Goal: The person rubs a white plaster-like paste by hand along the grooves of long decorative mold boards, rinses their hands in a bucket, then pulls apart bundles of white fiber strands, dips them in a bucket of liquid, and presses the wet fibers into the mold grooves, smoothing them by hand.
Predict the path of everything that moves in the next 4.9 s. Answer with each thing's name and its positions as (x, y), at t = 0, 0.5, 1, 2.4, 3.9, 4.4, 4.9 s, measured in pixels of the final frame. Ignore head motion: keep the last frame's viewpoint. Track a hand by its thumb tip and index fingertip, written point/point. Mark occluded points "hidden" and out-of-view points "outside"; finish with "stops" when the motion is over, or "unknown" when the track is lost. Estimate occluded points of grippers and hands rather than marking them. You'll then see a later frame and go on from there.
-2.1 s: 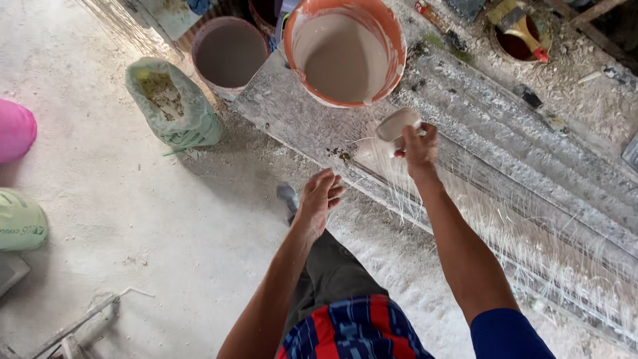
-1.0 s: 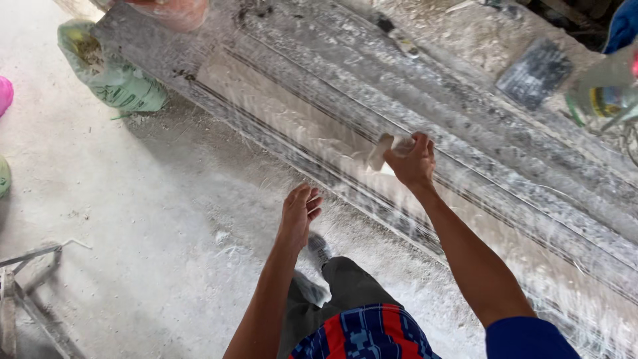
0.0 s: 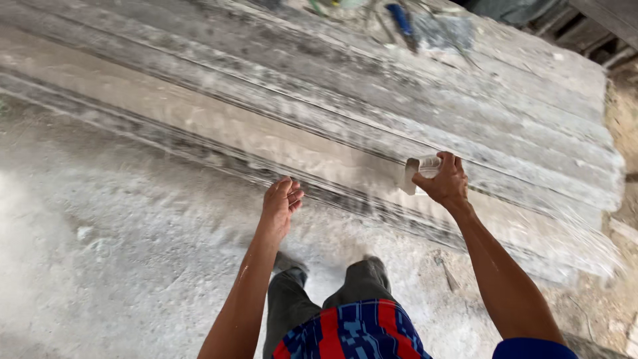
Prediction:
white plastic scoop container: (421, 174) (532, 222) (603, 253) (43, 0) hidden outside outside
left hand: (287, 180)/(292, 180) (399, 202)/(395, 200) (425, 213)/(419, 210) (62, 96)/(79, 96) outside outside outside
right hand: (416, 176)/(443, 153) (529, 227)/(561, 211) (606, 251)/outside (30, 8)/outside outside outside outside

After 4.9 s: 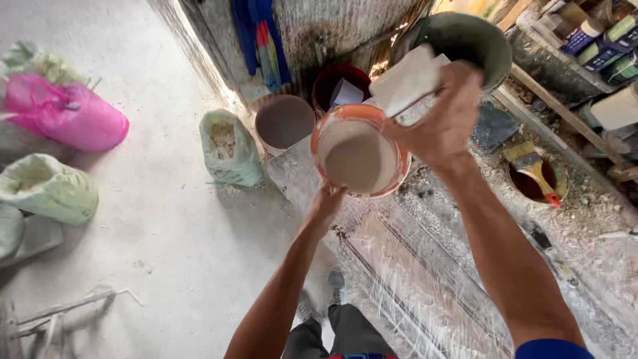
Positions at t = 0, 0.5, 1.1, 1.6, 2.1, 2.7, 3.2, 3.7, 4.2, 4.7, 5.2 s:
white plastic scoop container: (409, 85) (382, 102) (381, 93) (379, 131) (399, 107) (424, 118) (424, 118) (424, 118) hidden hidden hidden
orange bucket of plaster: (360, 151) (357, 146) (355, 145) (353, 151) (347, 150) (344, 154) (350, 147) (350, 147) (350, 147) hidden hidden
left hand: (345, 185)/(337, 169) (329, 169)/(321, 174) (330, 172)/(324, 183) (329, 164)/(326, 185) (318, 169)/(316, 178) (313, 182)/(310, 188) (320, 220)/(326, 223) (331, 256)/(336, 258) (356, 289)/(359, 288) outside outside
right hand: (389, 118)/(437, 80) (376, 123)/(401, 76) (375, 121)/(408, 80) (368, 140)/(384, 104) (384, 122)/(425, 87) (436, 137)/(439, 140) (353, 260)/(350, 232) (351, 255)/(346, 228) (364, 266)/(359, 234) outside/(447, 326) outside

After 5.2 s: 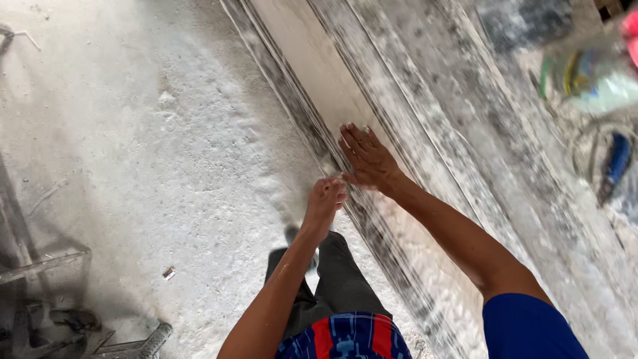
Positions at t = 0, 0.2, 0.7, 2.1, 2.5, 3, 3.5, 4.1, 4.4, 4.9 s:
left hand: (337, 182)/(340, 182) (365, 216)/(366, 218) (425, 331)/(426, 326) outside outside outside (470, 343)/(462, 336) (361, 208)/(359, 205) (330, 133)/(331, 137) (244, 5)/(247, 16)
right hand: (337, 176)/(340, 138) (368, 220)/(371, 184) (440, 342)/(438, 300) outside outside outside outside (477, 337)/outside (441, 275)/(446, 311) (366, 156)/(371, 196)

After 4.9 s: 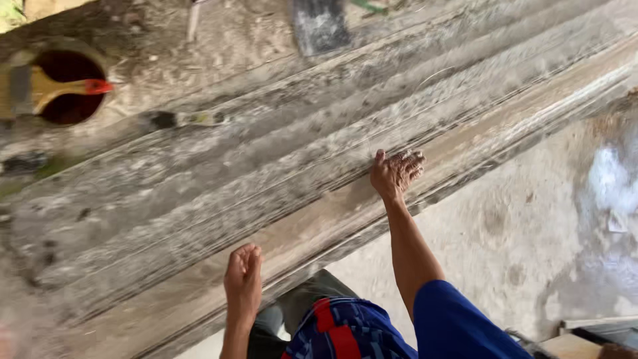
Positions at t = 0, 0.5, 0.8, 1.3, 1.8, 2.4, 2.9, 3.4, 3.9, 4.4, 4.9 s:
left hand: (256, 251)/(253, 248) (162, 312)/(165, 298) (100, 351)/(107, 339) outside outside outside outside (153, 357)/(115, 347) (144, 341)/(136, 338) outside/(119, 352) outside
right hand: (382, 151)/(413, 151) (247, 225)/(284, 215) (152, 281)/(195, 266) (118, 356)/(126, 354) (121, 307)/(131, 295) (235, 287)/(233, 251) (168, 253)/(167, 263) (132, 307)/(135, 308) (171, 314)/(175, 307) outside/(147, 357) outside/(152, 347)

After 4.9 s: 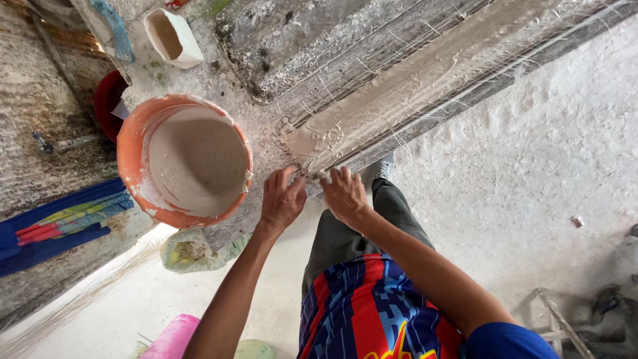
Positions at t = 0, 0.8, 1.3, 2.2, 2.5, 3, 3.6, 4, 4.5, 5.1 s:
left hand: (302, 188)/(302, 183) (410, 131)/(405, 121) (338, 174)/(347, 164) (435, 111)/(445, 105) (486, 78)/(499, 74) (588, 19)/(594, 15) outside outside outside outside
right hand: (326, 194)/(323, 178) (400, 180)/(405, 163) (374, 170)/(376, 151) (449, 124)/(466, 102) (492, 96)/(511, 72) (599, 31)/(619, 10) outside outside outside outside

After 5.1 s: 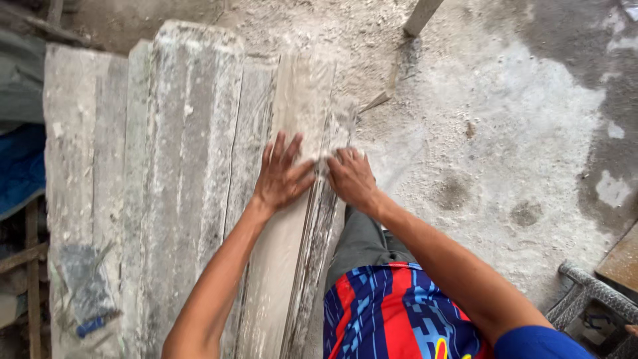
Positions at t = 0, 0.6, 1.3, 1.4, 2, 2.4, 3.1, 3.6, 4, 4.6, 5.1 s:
left hand: (316, 185)/(315, 167) (320, 180)/(322, 155) (326, 150)/(330, 125) (327, 139)/(328, 117) (330, 118)/(326, 101) (273, 82)/(286, 86) (294, 146)/(293, 143) (328, 137)/(316, 139) (315, 97)/(300, 99) (266, 72)/(263, 102) (256, 104)/(253, 136)
right hand: (327, 173)/(329, 162) (334, 181)/(334, 165) (342, 151)/(345, 141) (343, 147)/(346, 135) (341, 124)/(347, 115) (328, 66)/(322, 84) (291, 125)/(278, 104) (304, 139)/(281, 125) (248, 95)/(229, 90) (234, 49)/(226, 42) (225, 70)/(220, 68)

